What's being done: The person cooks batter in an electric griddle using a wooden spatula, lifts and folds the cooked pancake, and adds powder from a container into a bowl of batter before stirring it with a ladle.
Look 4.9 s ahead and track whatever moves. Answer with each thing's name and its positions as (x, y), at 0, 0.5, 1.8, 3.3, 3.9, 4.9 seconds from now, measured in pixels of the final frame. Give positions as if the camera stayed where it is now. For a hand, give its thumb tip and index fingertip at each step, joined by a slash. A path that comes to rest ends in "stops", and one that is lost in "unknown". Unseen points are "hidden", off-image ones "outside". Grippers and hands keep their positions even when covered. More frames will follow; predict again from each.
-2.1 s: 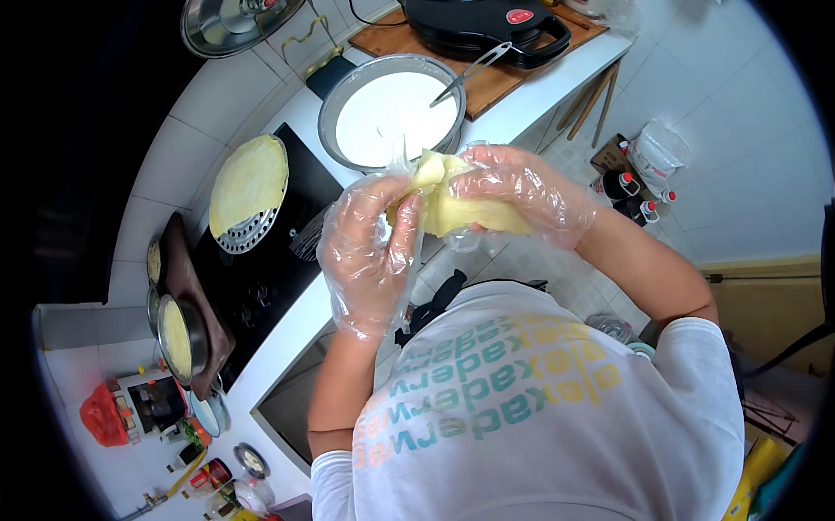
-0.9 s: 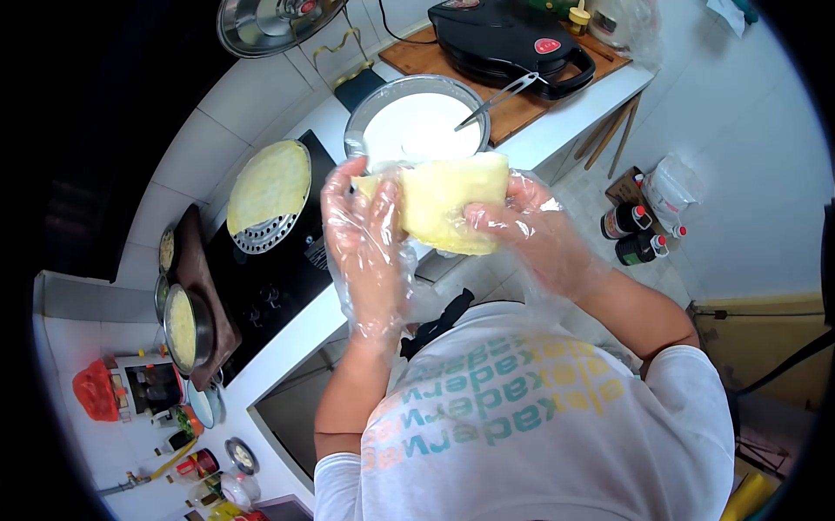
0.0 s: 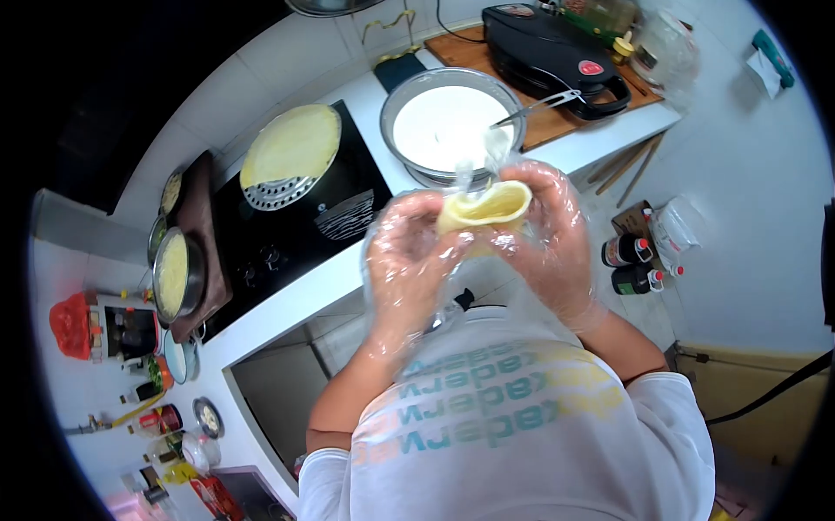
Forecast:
folded yellow pancake piece: (485, 211) (509, 275) (546, 450) (478, 231) (480, 392) (205, 505)
left hand: (470, 235)/(444, 204) (483, 273)/(418, 224) (460, 373)/(400, 322) (447, 247)/(414, 206) (391, 396)/(322, 362) (191, 494)/(168, 478)
right hand: (486, 236)/(505, 174) (497, 285)/(495, 233) (523, 379)/(512, 346) (514, 244)/(516, 217) (484, 296)/(477, 282) (207, 456)/(196, 451)

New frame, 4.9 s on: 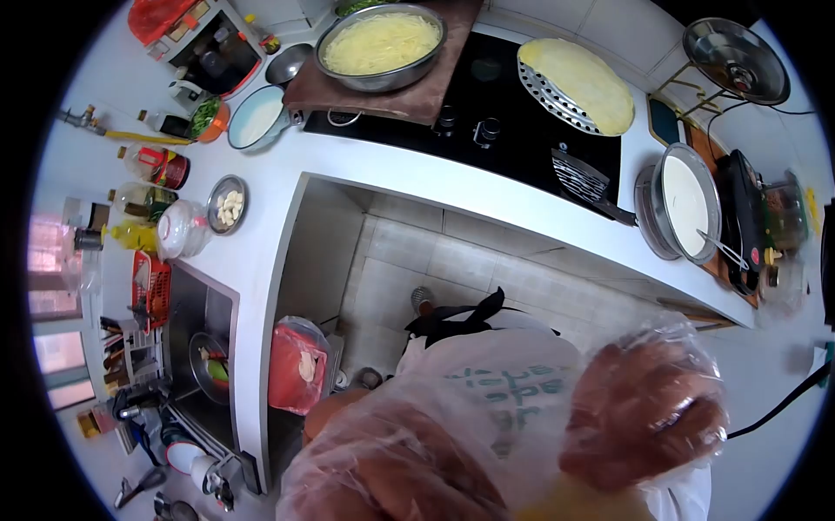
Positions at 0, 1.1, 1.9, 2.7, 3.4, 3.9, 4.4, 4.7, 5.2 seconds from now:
folded yellow pancake piece: (581, 504) (431, 115) (421, 101) stops
clear seasoning container of white powder: hidden hidden hidden hidden (152, 54) (152, 54) (160, 52) (149, 60) (261, 7)
left hand: (452, 476)/(424, 442) (409, 118)/(400, 116) (353, 134)/(359, 139) (383, 101)/(386, 107) (200, 80)/(208, 89) (155, 62)/(149, 65) (158, 51)/(156, 56) (151, 69)/(147, 75) (253, 38)/(234, 33)
right hand: (557, 378)/(575, 367) (452, 112)/(461, 110) (555, 50)/(557, 28) unknown

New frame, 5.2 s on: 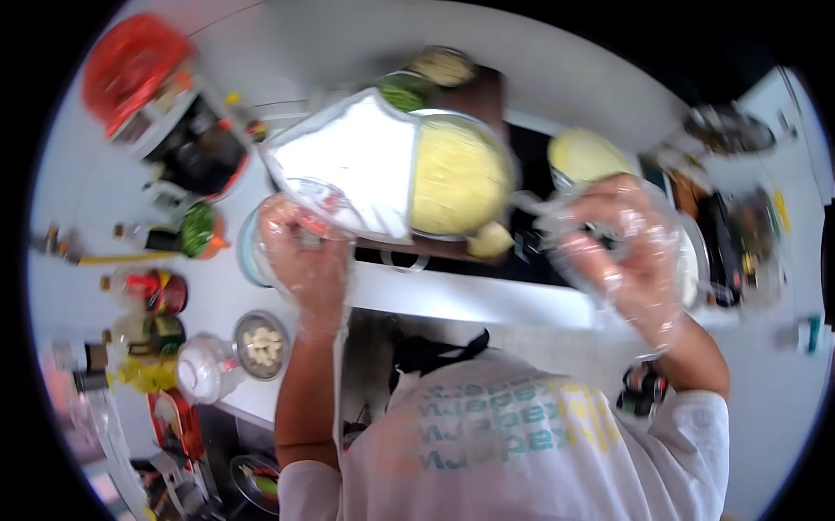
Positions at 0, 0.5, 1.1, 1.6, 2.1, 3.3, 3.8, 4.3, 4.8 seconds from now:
clear seasoning container of white powder: (350, 167) (682, 306) (707, 299) (701, 272) (696, 264) (714, 276) (706, 267) (708, 273) (713, 284)
small clear plastic spoon: hidden hidden (703, 299) (698, 277) (709, 259) (723, 274) (733, 262) (737, 266) (725, 282)
left hand: (336, 214)/(306, 208) (658, 324)/(663, 317) (689, 310)/(693, 302) (679, 286)/(688, 278) (675, 274)/(685, 265) (699, 288)/(707, 279) (692, 282)/(698, 273) (694, 288)/(701, 280) (698, 299)/(706, 289)
right hand: (572, 241)/(578, 216) (681, 350)/(694, 338) (706, 331)/(715, 325) (695, 303)/(699, 301) (719, 273)/(719, 273) (729, 276)/(727, 280) (741, 270)/(739, 273) (744, 273)/(742, 275) (728, 284)/(728, 286)

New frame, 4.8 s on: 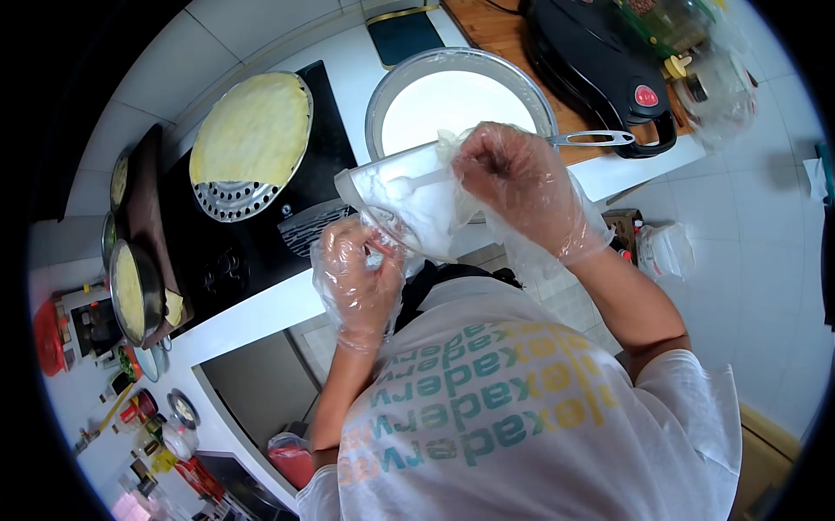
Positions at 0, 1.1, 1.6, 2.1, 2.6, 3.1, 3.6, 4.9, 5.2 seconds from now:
clear seasoning container of white powder: (404, 199) (400, 198) (346, 221) (151, 337) (82, 393) (71, 373) (71, 366) hidden hidden
small clear plastic spoon: (424, 180) (451, 165) (405, 145) hidden hidden hidden hidden hidden hidden
metal ladle: (581, 139) (581, 139) (581, 139) hidden hidden hidden hidden (533, 145) (554, 142)
left hand: (393, 245)/(373, 229) (386, 244)/(369, 231) (340, 264)/(322, 258) (176, 360)/(155, 367) (93, 401)/(92, 407) (78, 376)/(78, 382) (75, 369)/(78, 375) (156, 362)/(157, 359) (254, 332)/(249, 332)
right hand: (460, 170)/(468, 173) (509, 138)/(511, 149) (468, 140)/(474, 145) (156, 365)/(124, 352) (61, 250)/(65, 248) (75, 251)/(80, 240) (92, 213)/(98, 207) (577, 159)/(585, 145) (599, 146)/(592, 136)

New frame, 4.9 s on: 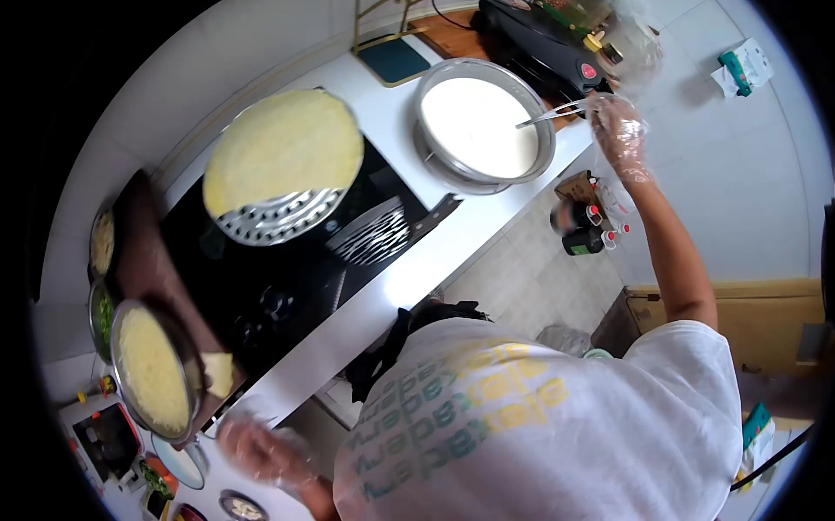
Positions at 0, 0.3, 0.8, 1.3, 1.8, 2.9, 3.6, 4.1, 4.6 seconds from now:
folded yellow pancake piece: (218, 373) (218, 373) (218, 373) (218, 373) (218, 373) (218, 373) (218, 373) (218, 370) (354, 280)
metal ladle: (552, 115) (550, 115) (562, 112) (560, 127) (561, 132) (571, 96) (545, 120) (546, 121) (555, 125)
left hand: (245, 431)/(242, 428) (396, 319)/(393, 319) (385, 310)/(384, 308) (363, 305)/(360, 305) (357, 306)/(354, 299) (436, 272)/(428, 273) (242, 386)/(243, 395) (225, 371)/(222, 391) (370, 284)/(332, 313)
right hand: (594, 112)/(595, 103) (581, 110)/(574, 105) (595, 104)/(581, 104) (585, 122)/(577, 121) (588, 114)/(578, 119) (579, 86)/(569, 89) (572, 96)/(563, 99) (580, 101)/(570, 102) (582, 102)/(573, 104)

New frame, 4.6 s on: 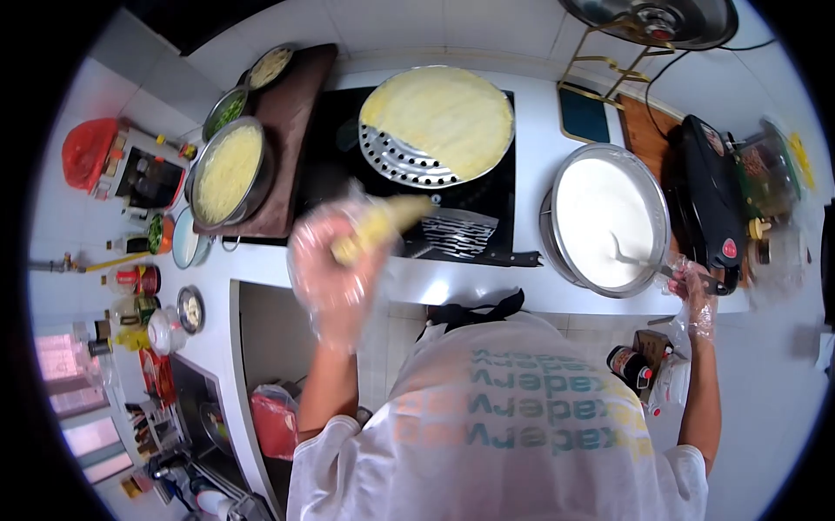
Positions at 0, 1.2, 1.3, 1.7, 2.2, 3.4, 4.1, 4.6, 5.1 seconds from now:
folded yellow pancake piece: (376, 227) hidden hidden (579, 288) (577, 261) (596, 283) (602, 284) (581, 297) (557, 308)
metal ladle: (656, 267) (673, 253) (674, 243) (673, 259) (663, 268) (686, 251) (669, 256) (672, 257) (676, 259)
left hand: (382, 238)/(344, 231) (553, 357)/(550, 336) (553, 343)/(544, 314) (564, 283)/(536, 232) (573, 293)/(555, 243) (578, 297)/(560, 231) (592, 290)/(569, 241) (567, 288)/(535, 235) (543, 307)/(514, 240)
right hand: (692, 265)/(687, 262) (700, 251)/(693, 248) (695, 242)/(688, 238) (699, 253)/(692, 251) (696, 262)/(690, 260) (699, 246)/(691, 245) (690, 252)/(682, 251) (697, 253)/(689, 251) (699, 255)/(692, 252)

